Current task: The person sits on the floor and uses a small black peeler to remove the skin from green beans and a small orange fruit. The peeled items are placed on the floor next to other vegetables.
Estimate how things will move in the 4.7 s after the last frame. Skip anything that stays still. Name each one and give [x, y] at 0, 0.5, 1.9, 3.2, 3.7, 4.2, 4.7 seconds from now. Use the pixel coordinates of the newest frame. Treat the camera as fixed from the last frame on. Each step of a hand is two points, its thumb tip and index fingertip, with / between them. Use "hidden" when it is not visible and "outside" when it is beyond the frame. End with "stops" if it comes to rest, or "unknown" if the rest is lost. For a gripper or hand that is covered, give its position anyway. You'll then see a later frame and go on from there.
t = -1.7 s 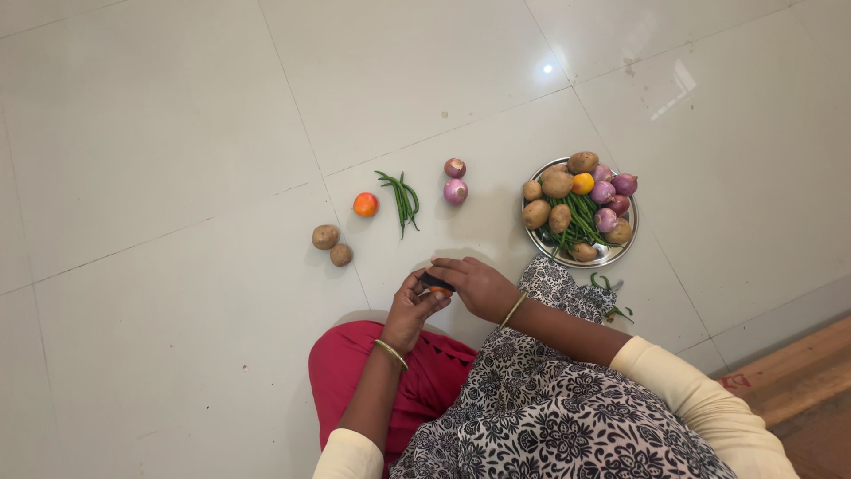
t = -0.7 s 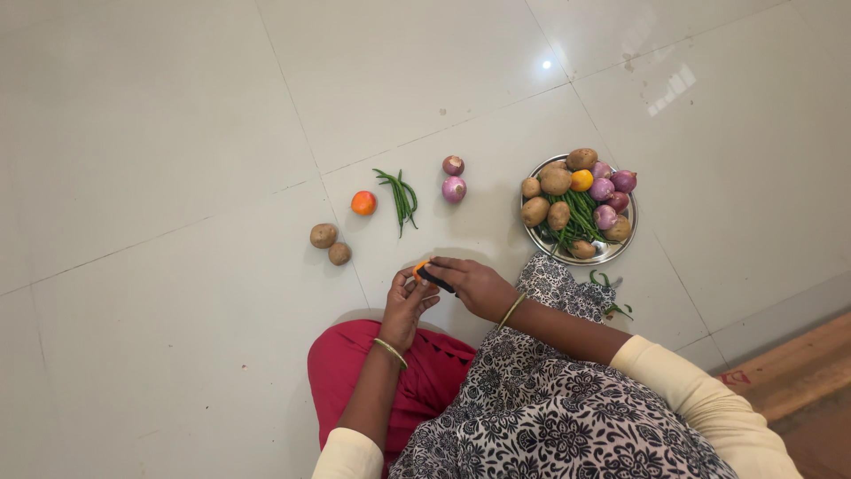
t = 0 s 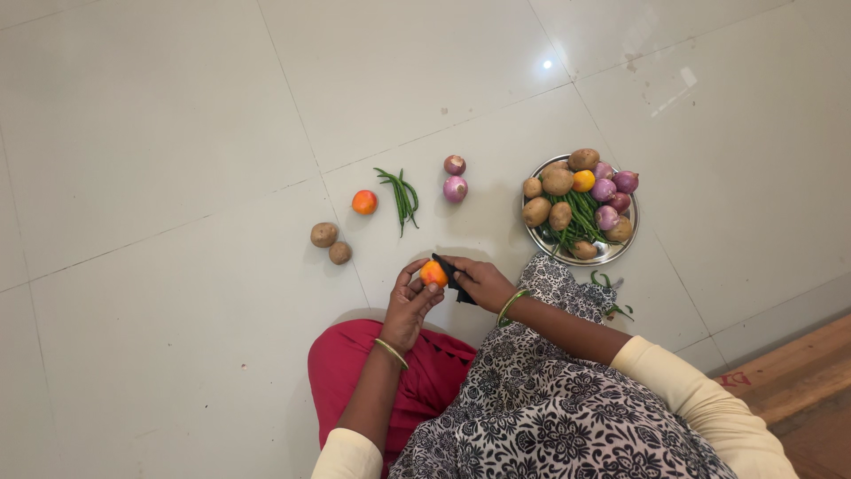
small black peeler: [452, 277] [440, 275] [441, 275] [439, 278] [454, 278] [447, 274] [434, 279]
left hand: [434, 285]/[427, 262] [419, 274]/[412, 262] [423, 276]/[415, 265] [427, 281]/[420, 265] [443, 290]/[438, 266] [426, 278]/[422, 256] [429, 283]/[424, 264]

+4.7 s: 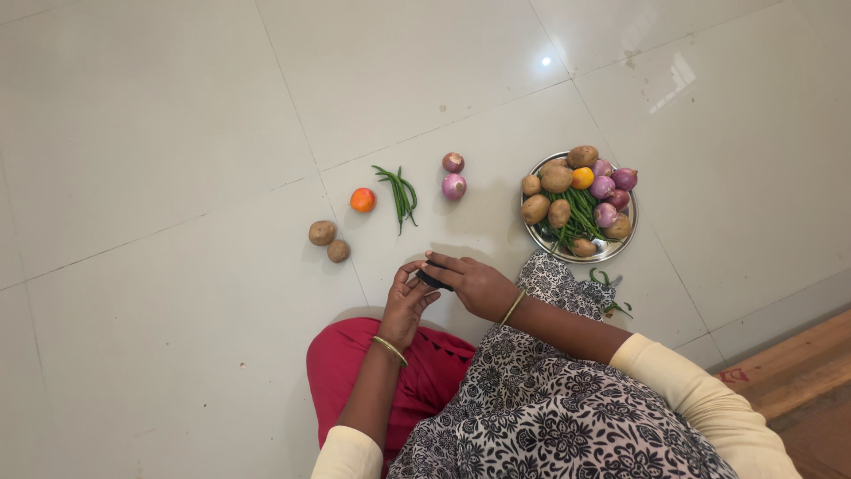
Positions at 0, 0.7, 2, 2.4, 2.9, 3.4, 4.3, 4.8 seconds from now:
small black peeler: [433, 278] [449, 272] [452, 276] [440, 272] [439, 273] [455, 274] [448, 271] [459, 274]
right hand: [454, 286]/[425, 266] [458, 277]/[443, 256] [460, 278]/[442, 257] [460, 281]/[434, 253] [459, 283]/[432, 254] [459, 273]/[443, 256] [458, 272]/[437, 249] [460, 270]/[444, 253]

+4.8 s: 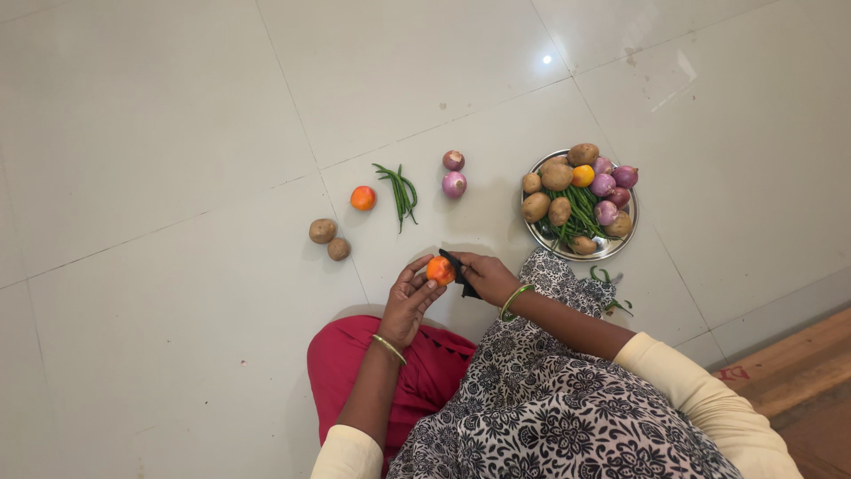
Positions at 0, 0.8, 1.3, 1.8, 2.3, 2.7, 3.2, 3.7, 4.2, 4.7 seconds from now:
orange-yellow tomato: [440, 271] [432, 278] [441, 274] [428, 269] [422, 268] [433, 272] [427, 272] [436, 271] [419, 263] [382, 247]
small black peeler: [459, 271] [440, 276] [457, 273] [446, 270] [435, 276] [452, 271] [440, 271] [452, 272] [452, 297] [456, 301]
left hand: [435, 282]/[431, 257] [436, 284]/[433, 261] [440, 286]/[434, 262] [430, 279]/[422, 254] [428, 280]/[422, 260] [432, 281]/[426, 260] [433, 281]/[425, 258] [436, 284]/[432, 259] [418, 273]/[413, 250] [394, 244]/[380, 234]
right hand: [460, 267]/[444, 251] [464, 284]/[434, 259] [458, 267]/[443, 254] [455, 274]/[440, 251] [460, 288]/[428, 264] [459, 274]/[441, 249] [460, 280]/[434, 251] [463, 273]/[444, 251] [462, 295]/[441, 279] [465, 298]/[445, 284]

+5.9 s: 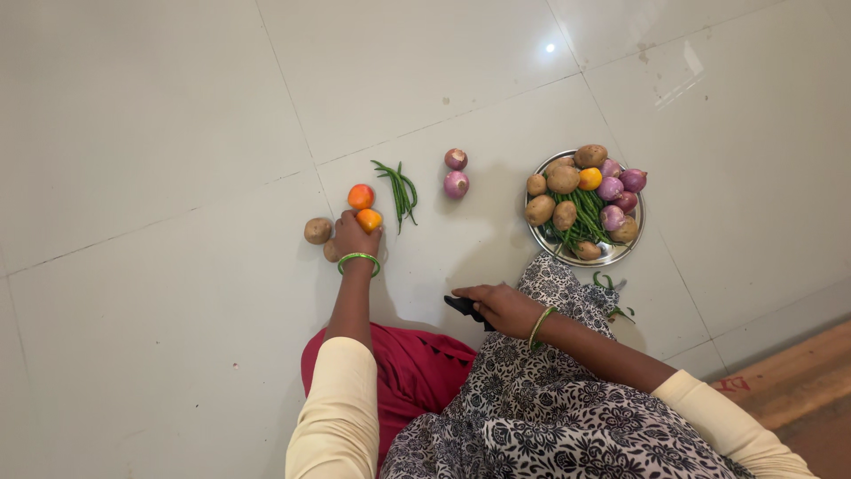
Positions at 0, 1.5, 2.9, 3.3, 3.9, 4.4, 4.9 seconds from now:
small black peeler: [464, 307] [592, 206] [590, 214] [619, 226] [510, 227] [460, 279] [472, 266]
small bunch of green beans: hidden hidden hidden hidden [476, 220] [432, 261] [431, 269]
left hand: [381, 229]/[355, 214] [409, 270]/[398, 255] [411, 273]/[402, 261] [410, 272]/[403, 261] [437, 277]/[444, 269] [437, 275]/[439, 277] [434, 269]/[434, 274]
right hand: [477, 306]/[454, 290] [597, 208]/[597, 191] [589, 227]/[594, 208] [604, 236]/[616, 214] [499, 244]/[500, 216] [456, 290]/[460, 269] [463, 267]/[474, 255]

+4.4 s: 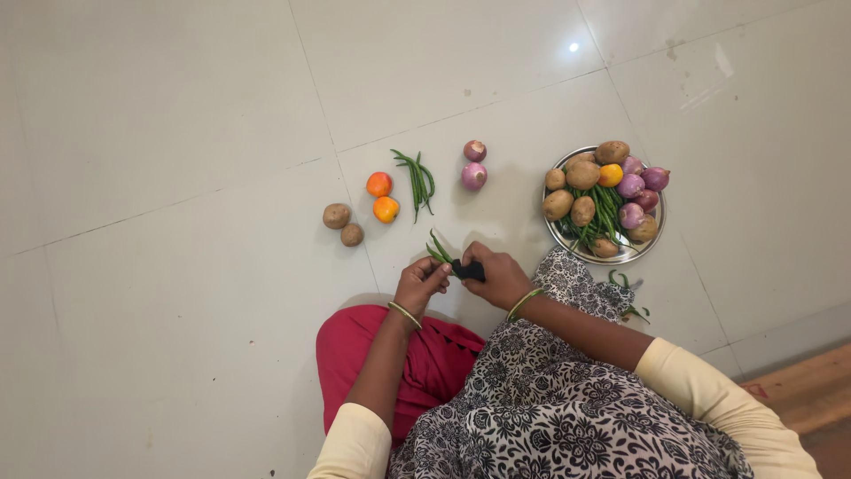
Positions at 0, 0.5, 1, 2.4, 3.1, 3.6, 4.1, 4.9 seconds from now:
small black peeler: [468, 270] [481, 258] [460, 269] [492, 256] [485, 267] stops
small bunch of green beans: [441, 253] [441, 261] [455, 263] [476, 267] [477, 257] [474, 256] [475, 258] [469, 254]
left hand: [446, 267]/[448, 270] [443, 262]/[444, 267] [457, 280]/[461, 272] [466, 284]/[478, 281] [468, 284]/[471, 293] [466, 286]/[468, 291] [470, 292]/[474, 294] [464, 281]/[468, 288]
right hand: [464, 281]/[469, 261] [471, 259]/[483, 248] [467, 283]/[459, 263] [482, 254]/[498, 221] [472, 270]/[487, 225] [470, 276]/[476, 234] [473, 273]/[482, 229] [469, 277]/[470, 236]

